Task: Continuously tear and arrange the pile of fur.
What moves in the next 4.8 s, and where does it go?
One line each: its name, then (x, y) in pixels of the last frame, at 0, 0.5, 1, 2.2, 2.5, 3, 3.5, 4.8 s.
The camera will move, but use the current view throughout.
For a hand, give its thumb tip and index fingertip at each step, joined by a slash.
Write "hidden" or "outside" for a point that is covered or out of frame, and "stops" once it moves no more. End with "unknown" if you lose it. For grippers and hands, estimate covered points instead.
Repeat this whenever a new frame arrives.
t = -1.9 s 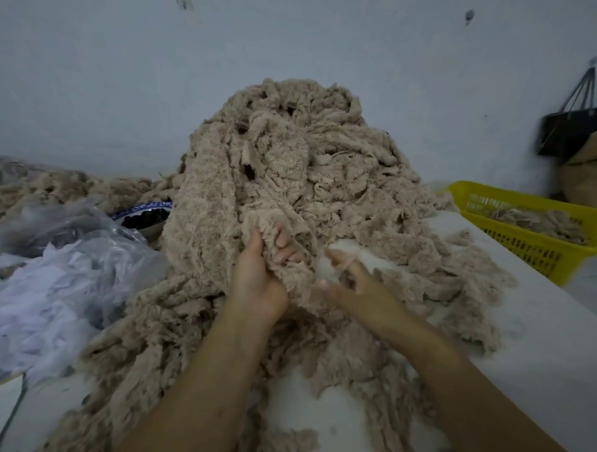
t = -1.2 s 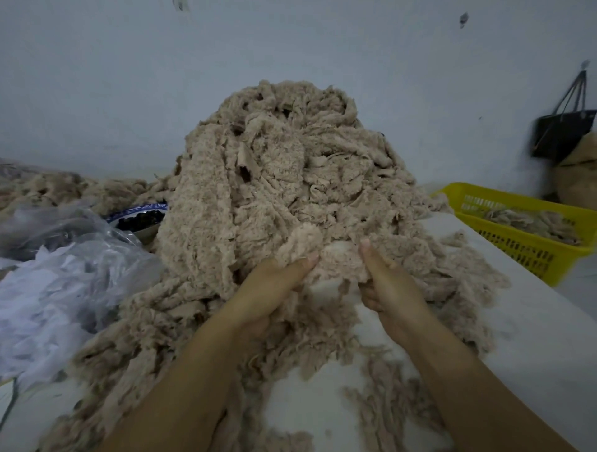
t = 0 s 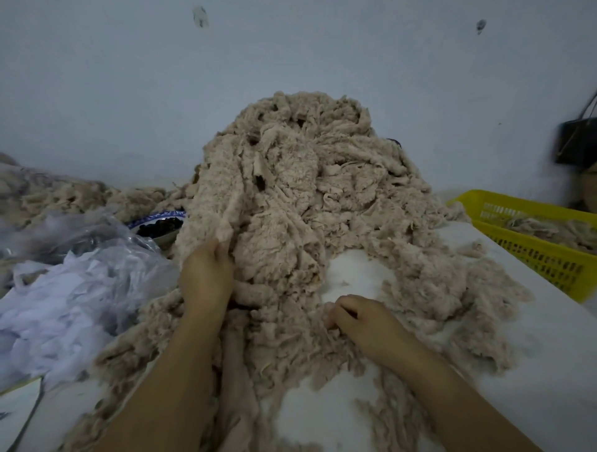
large beige fur sheet: (211, 210) (278, 240) (276, 241) (244, 208) (252, 227) (242, 218) (236, 229) (236, 229)
ragged beige fur piece: hidden hidden (361, 316) (396, 267) (376, 267) (369, 272) (366, 263) (346, 287)
left hand: (218, 246)/(223, 258) (377, 286)/(379, 309) (340, 276)/(340, 288) (244, 217)/(238, 221) (360, 244)/(374, 270) (285, 263)/(288, 266) (354, 251)/(348, 285) (353, 283)/(356, 286)
right hand: (328, 303)/(333, 327) (370, 254)/(338, 277) (387, 261)/(378, 257) (412, 247)/(402, 248) (382, 243)/(362, 240) (397, 253)/(395, 241) (375, 246)/(374, 232) (361, 259)/(347, 254)

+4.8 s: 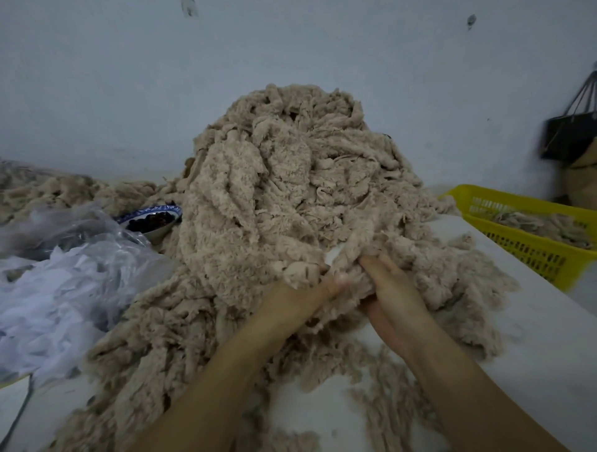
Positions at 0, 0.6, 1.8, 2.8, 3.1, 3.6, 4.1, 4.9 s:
large beige fur sheet: (229, 224) (229, 224) (229, 224) (229, 224) (227, 217) (246, 230) (248, 234) (245, 225)
ragged beige fur piece: (340, 281) (332, 289) (339, 286) (396, 227) (423, 265) stops
left hand: (349, 276)/(352, 279) (333, 293)/(342, 295) (367, 310)/(370, 310) (362, 204)/(374, 224) (294, 233)/(285, 210) (345, 290)/(354, 290) (354, 332)/(366, 331) (283, 291)/(293, 280)
right hand: (355, 252)/(342, 247) (402, 236)/(369, 242) (357, 247)/(350, 273) (314, 298)/(329, 327) (322, 291)/(328, 317) (335, 266)/(320, 281) (325, 291)/(328, 295) (340, 283)/(332, 285)

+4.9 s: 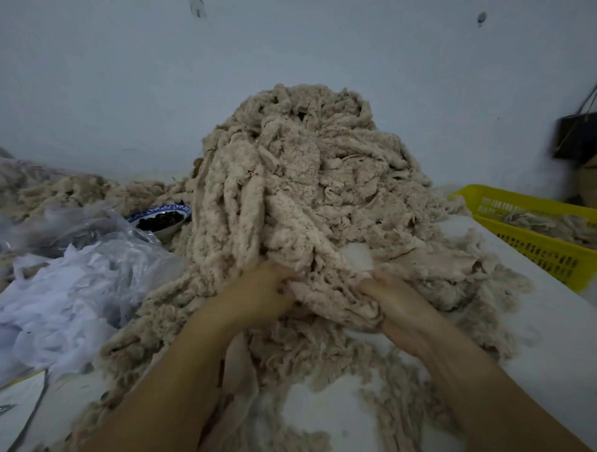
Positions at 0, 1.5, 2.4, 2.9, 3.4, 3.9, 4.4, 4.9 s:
large beige fur sheet: (257, 224) (251, 216) (249, 223) (249, 228) (250, 229) (243, 228) (249, 234) (249, 246)
left hand: (292, 290)/(302, 279) (297, 241)/(289, 232) (301, 260)/(309, 276) (257, 256)/(276, 277) (342, 272)/(328, 296) (335, 281)/(348, 285) (343, 284)/(336, 322) (302, 267)/(315, 270)
right hand: (349, 283)/(341, 284) (411, 243)/(393, 242) (332, 262)/(331, 247) (398, 236)/(379, 235) (341, 261)/(336, 284) (329, 289)/(320, 281) (339, 271)/(329, 284) (305, 320)/(336, 334)

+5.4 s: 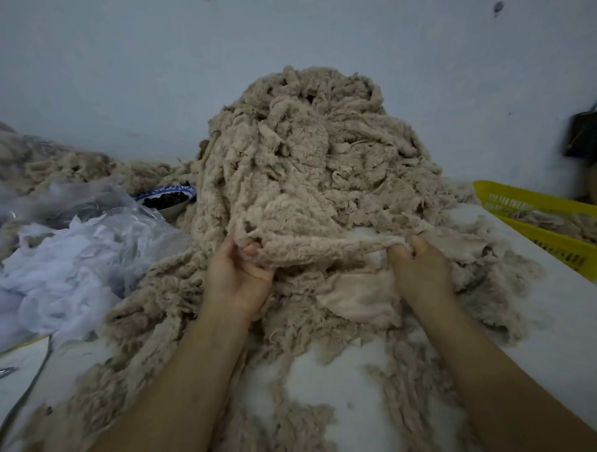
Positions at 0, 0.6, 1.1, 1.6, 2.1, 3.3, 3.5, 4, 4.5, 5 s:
smooth-backed beige fur piece: hidden hidden hidden hidden hidden hidden (345, 253) (302, 250) (307, 249) (299, 255)
left hand: (242, 227)/(249, 224) (331, 257)/(339, 252) (244, 229)/(253, 225) (330, 243)/(354, 271) (255, 224)/(272, 213) (319, 234)/(347, 235) (326, 245)/(333, 247) (254, 224)/(283, 221) (286, 222)/(314, 221) (273, 223)/(292, 232)
right hand: (394, 247)/(412, 257) (331, 243)/(334, 235) (428, 217)/(420, 227) (345, 239)/(330, 258) (348, 259)/(365, 269) (319, 256)/(321, 246) (370, 229)/(353, 239) (423, 233)/(412, 240) (351, 234)/(367, 254) (329, 249)/(345, 226)

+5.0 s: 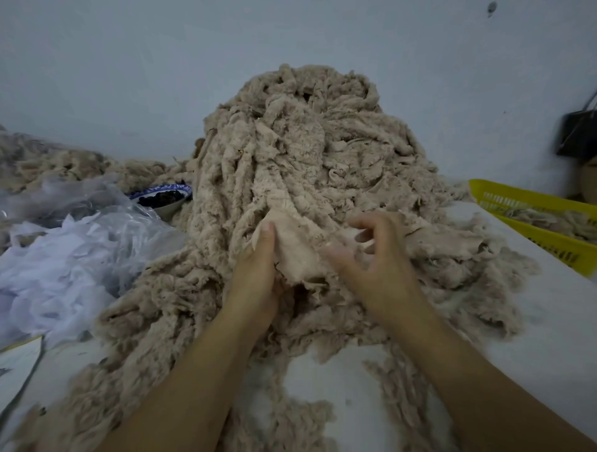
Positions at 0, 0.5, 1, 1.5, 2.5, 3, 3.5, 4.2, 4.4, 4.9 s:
smooth-backed beige fur piece: (297, 252) (311, 234) (279, 247) (320, 261) (307, 268) (319, 296) (310, 304) (329, 305) (345, 322) (336, 321)
left hand: (270, 220)/(289, 229) (240, 212)/(283, 212) (261, 219)/(281, 216) (318, 238)/(325, 242) (282, 224)/(310, 230) (323, 241)/(338, 254) (325, 247)/(312, 276) (317, 244)/(323, 255) (346, 272)/(327, 296) (329, 240)/(347, 256)
right hand: (326, 244)/(342, 222) (360, 230)/(358, 252) (384, 218)/(371, 256) (361, 227)/(348, 247) (416, 234)/(422, 246) (329, 244)/(338, 267) (413, 216)/(397, 224) (332, 241)/(341, 280) (336, 241)/(340, 266) (329, 241)/(315, 268)

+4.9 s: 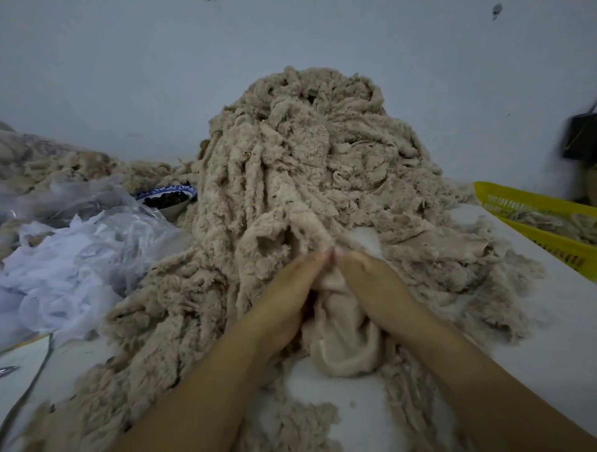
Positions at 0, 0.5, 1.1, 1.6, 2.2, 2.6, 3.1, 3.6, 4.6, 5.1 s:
smooth-backed beige fur piece: (341, 326) (339, 321) (356, 337) (342, 352) (349, 351) (350, 361) (376, 323) (371, 327) (340, 274) (333, 290)
left hand: (335, 245)/(352, 260) (296, 232)/(315, 240) (359, 263)/(345, 291) (301, 229)/(319, 235) (328, 255)/(338, 248) (326, 248)/(335, 254) (231, 231)/(243, 243) (370, 270)/(350, 299) (309, 248)/(323, 257) (310, 231)/(352, 237)
right hand: (335, 245)/(321, 272) (342, 249)/(361, 285) (381, 225)/(360, 253) (320, 294)/(329, 285) (336, 239)/(324, 246) (298, 276)/(307, 273) (374, 226)/(377, 245) (350, 233)/(355, 225) (416, 237)/(412, 226) (322, 258)/(335, 243)

